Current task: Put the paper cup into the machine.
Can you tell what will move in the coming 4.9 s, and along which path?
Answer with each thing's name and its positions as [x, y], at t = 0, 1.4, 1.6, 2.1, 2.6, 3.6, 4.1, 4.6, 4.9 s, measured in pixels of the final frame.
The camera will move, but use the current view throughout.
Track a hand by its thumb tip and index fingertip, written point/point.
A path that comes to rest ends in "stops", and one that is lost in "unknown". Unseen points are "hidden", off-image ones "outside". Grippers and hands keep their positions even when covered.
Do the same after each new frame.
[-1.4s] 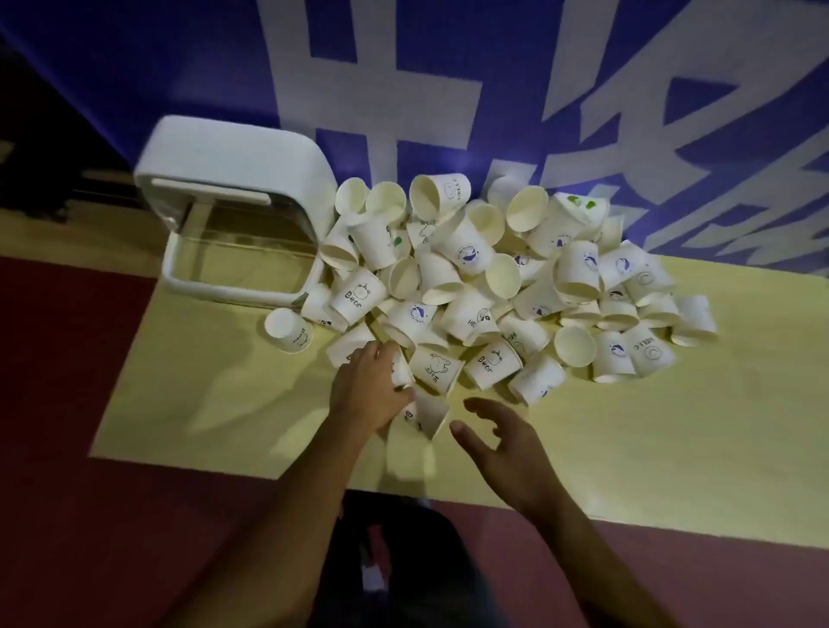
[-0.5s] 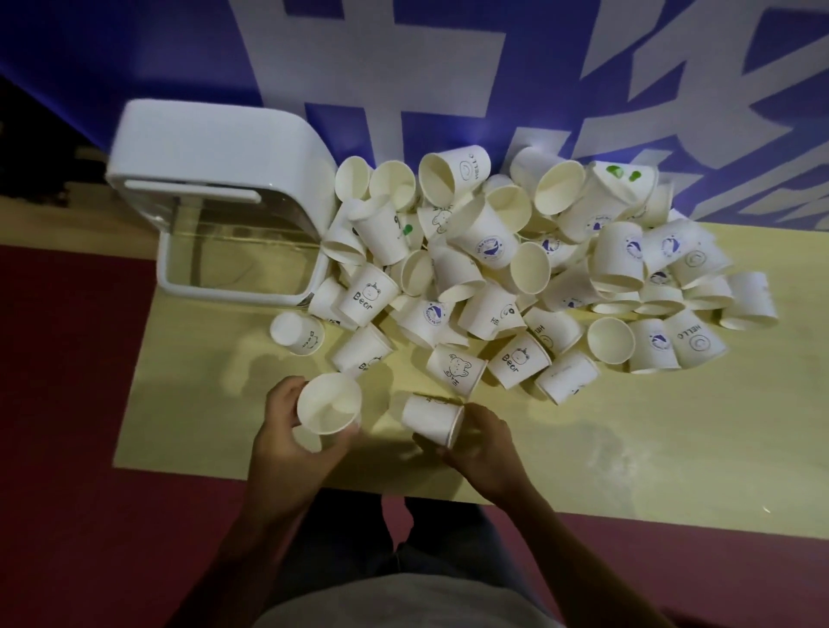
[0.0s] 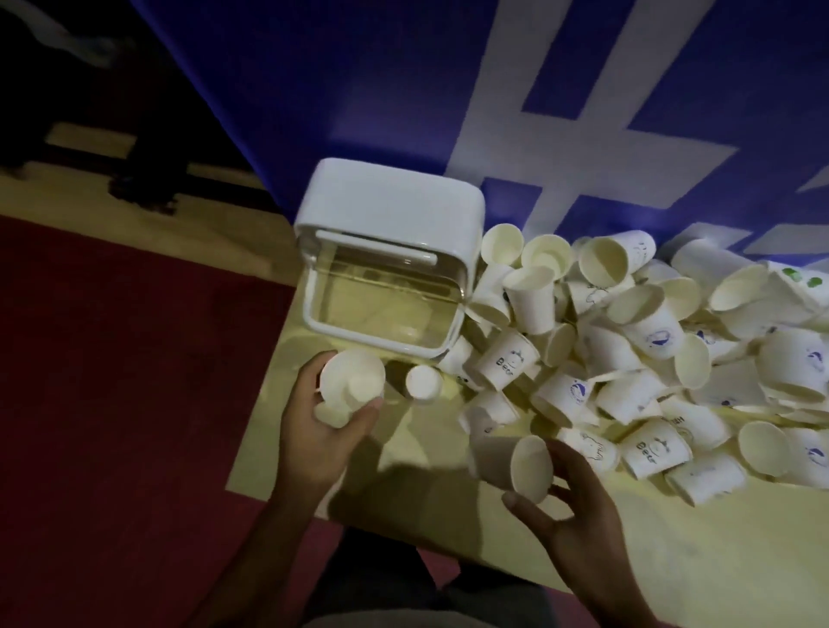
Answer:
white paper cup: [351, 382] [321, 303] hidden hidden hidden hidden hidden hidden hidden
white paper cup with Deer print: [513, 465] [336, 303] [329, 302] [331, 300] [331, 300] [331, 300] hidden hidden hidden
white paper cup with Deer print: [422, 383] [422, 383] [422, 383] [408, 379] [409, 408] [297, 330] [334, 295] [340, 306] [326, 304]
white paper cup with dark print: [488, 413] [488, 413] [488, 413] [488, 413] [476, 412] [379, 364] [376, 356] [345, 309] [331, 293]
left hand: [386, 402]/[344, 358] [325, 324]/[330, 279] [323, 322]/[331, 286] [418, 398]/[404, 348] [410, 410]/[384, 395] [297, 356]/[284, 299] [335, 316]/[317, 265] [340, 326]/[332, 280] [322, 326]/[314, 274]
right hand: [502, 505]/[535, 452] [317, 314]/[348, 278] [316, 315]/[342, 275] [440, 437]/[429, 436] [481, 400]/[494, 418] [357, 377]/[397, 350] [356, 367]/[396, 344] [318, 328]/[360, 287] [298, 312]/[347, 272]

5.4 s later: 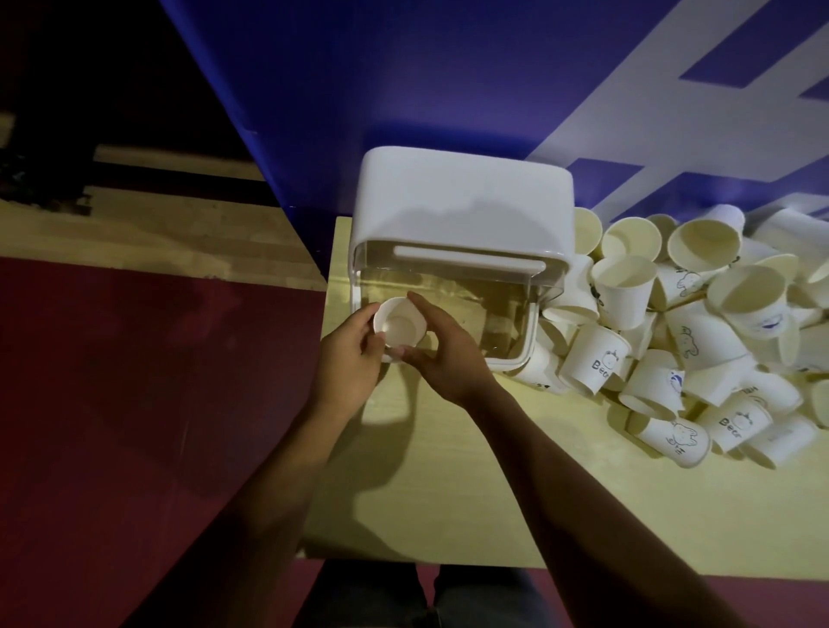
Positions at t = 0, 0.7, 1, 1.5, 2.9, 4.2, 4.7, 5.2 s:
white paper cup: [624, 290] [624, 290] [627, 288] [679, 329] [405, 321] hidden hidden hidden
white paper cup with blue logo: [750, 303] [750, 303] [750, 303] [739, 304] [502, 357] [392, 322] [402, 319] [402, 319]
white paper cup with Deer print: [595, 357] [595, 357] [595, 357] [595, 357] [595, 357] [595, 357] [601, 349] [605, 385]
left hand: [380, 334]/[389, 302] [666, 332]/[614, 280] [667, 281]/[601, 271] [736, 366]/[674, 307] [429, 348]/[401, 299] [399, 330]/[395, 299] [640, 375]/[595, 329] [651, 422]/[617, 358]
right hand: [393, 348]/[416, 294] [627, 462]/[623, 444] [708, 474]/[707, 463] [742, 326]/[793, 258] [502, 382]/[536, 334] [441, 359]/[458, 322] [645, 474]/[641, 460] [701, 392]/[754, 355]

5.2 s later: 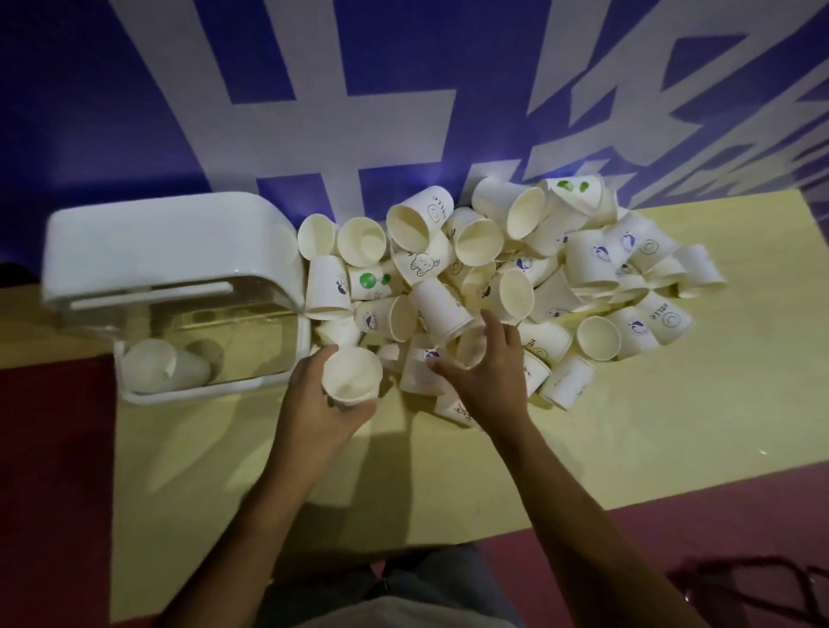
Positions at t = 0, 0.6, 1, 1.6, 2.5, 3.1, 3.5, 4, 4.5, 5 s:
white paper cup with Deer print: [352, 377] [302, 380] [156, 389] [165, 365] hidden hidden hidden hidden hidden hidden
white paper cup with animal drawing: [442, 311] [412, 325] [255, 371] [159, 367] [146, 366] [145, 366] [145, 366] [145, 366] [145, 366] hidden
white paper cup with blue logo: [424, 366] [424, 366] [424, 366] [424, 366] [424, 366] [424, 366] [420, 361] [424, 402] [339, 393] [113, 375]
white paper cup with small print: [566, 382] [566, 382] [566, 382] [566, 382] [566, 382] [566, 382] [566, 382] [563, 388] [488, 389] [259, 396]
left hand: [378, 402]/[342, 351] [321, 397]/[284, 350] [172, 413]/[108, 363] [165, 391]/[124, 346] [138, 400]/[111, 344] [405, 404]/[369, 360] [438, 381]/[402, 371] [453, 401]/[413, 369] [372, 414]/[331, 366] [140, 391]/[83, 350]
right hand: [428, 362]/[481, 314] [401, 359]/[449, 306] [211, 402]/[257, 340] [99, 401]/[160, 334] [116, 395]/[139, 330] [411, 471]/[407, 455] [529, 450]/[528, 443] [567, 358]/[572, 381] [470, 411]/[510, 364] [224, 436]/[275, 367]

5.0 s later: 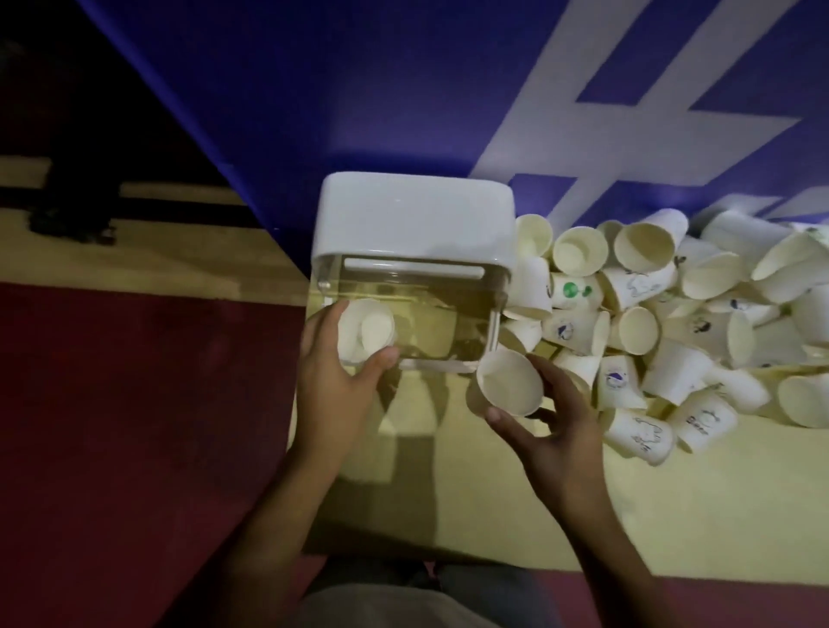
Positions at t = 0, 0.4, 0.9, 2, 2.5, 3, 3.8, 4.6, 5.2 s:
white paper cup with small print: [505, 383] [460, 366] [354, 320] [361, 328] [361, 328] [361, 328] [361, 328] hidden hidden
white paper cup with animal drawing: [639, 435] [639, 435] [639, 435] [639, 435] [651, 436] [666, 437] [469, 377] [360, 323] hidden
white paper cup with Deer print: [702, 421] [702, 421] [702, 421] [702, 421] [702, 421] [711, 426] [583, 396] [421, 337] [354, 318]
left hand: [394, 352]/[352, 304] [377, 345]/[347, 299] [352, 355]/[331, 300] [588, 429]/[595, 385] [651, 449]/[665, 414] [706, 471]/[655, 410] [500, 413]/[460, 347] [377, 349]/[350, 299] [362, 376]/[342, 298]
right hand: [490, 415]/[523, 358] [442, 393]/[481, 342] [331, 348]/[372, 296] [572, 464]/[568, 449] [727, 517]/[722, 503] [716, 399]/[709, 424] [564, 424]/[605, 378] [397, 373]/[453, 313] [334, 342]/[368, 289]

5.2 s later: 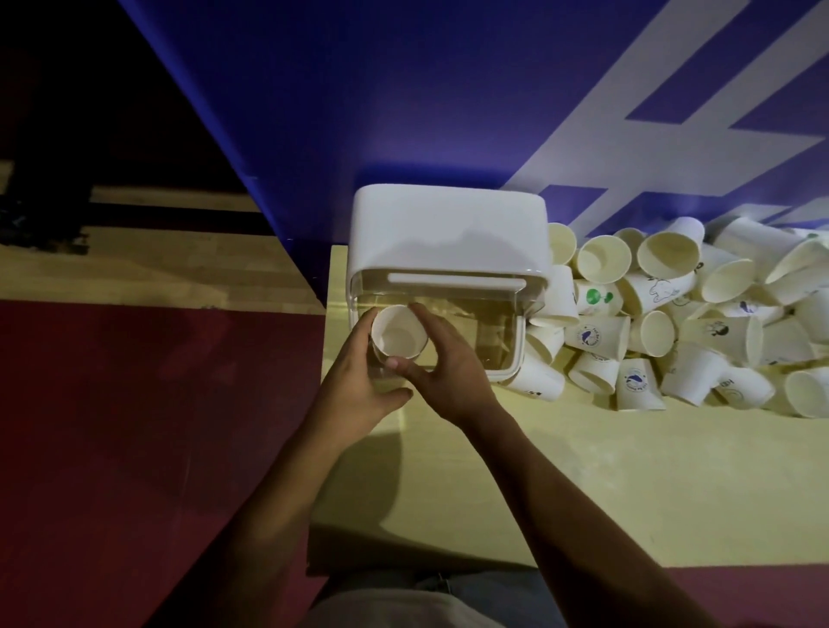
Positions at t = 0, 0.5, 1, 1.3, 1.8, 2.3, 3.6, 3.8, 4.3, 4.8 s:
white paper cup with blue logo: [598, 335] [598, 335] [598, 335] [616, 348] [651, 374] [615, 391] [396, 336] [397, 339] hidden hidden
white paper cup with dark logo: [728, 338] [728, 338] [728, 338] [728, 338] [723, 345] [715, 343] [498, 357] [483, 348] [404, 331] [396, 333]
left hand: [412, 392]/[390, 313] [413, 381]/[381, 331] [629, 381]/[628, 314] [632, 362]/[630, 308] [701, 399]/[668, 344] [658, 417]/[630, 360] [418, 359]/[383, 312] [421, 359]/[388, 314] [418, 380]/[377, 301] [420, 388]/[378, 313]
right hand: [386, 359]/[414, 303] [420, 372]/[441, 323] [640, 473]/[634, 460] [729, 466]/[721, 455] [753, 342]/[747, 348] [751, 340]/[729, 360] [478, 375]/[533, 331] [462, 371]/[511, 323] [377, 359]/[416, 302] [385, 359]/[398, 302]

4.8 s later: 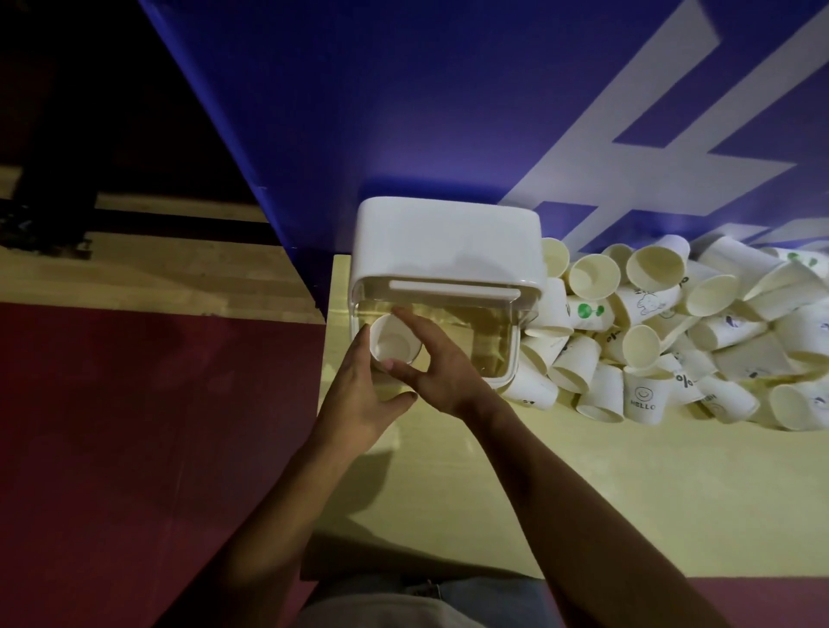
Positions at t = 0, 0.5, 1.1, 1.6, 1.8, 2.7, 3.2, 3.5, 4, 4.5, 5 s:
white paper cup: [707, 289] [707, 289] [711, 296] [742, 305] [758, 358] [604, 385] [400, 350] [398, 327] [395, 340] hidden hidden
white paper cup with blue logo: [804, 334] [804, 334] [804, 334] [804, 334] [807, 336] [693, 375] [508, 370] [504, 362] [480, 348] [399, 334] [394, 337]
left hand: [418, 392]/[379, 319] [523, 413]/[514, 364] [725, 325]/[732, 264] [767, 332]/[763, 278] [789, 386]/[776, 329] [656, 414]/[605, 353] [429, 377]/[386, 325] [420, 350]/[379, 300] [417, 361]/[386, 316] [423, 381]/[381, 306] [414, 386]/[383, 310]
right hand: [385, 363]/[399, 309] [531, 412]/[531, 393] [788, 458]/[784, 450] outside outside/[803, 355] [714, 387]/[741, 350] [512, 390]/[539, 344] [501, 376]/[540, 335] [469, 366]/[511, 320] [374, 354]/[409, 298] [384, 354]/[408, 311]

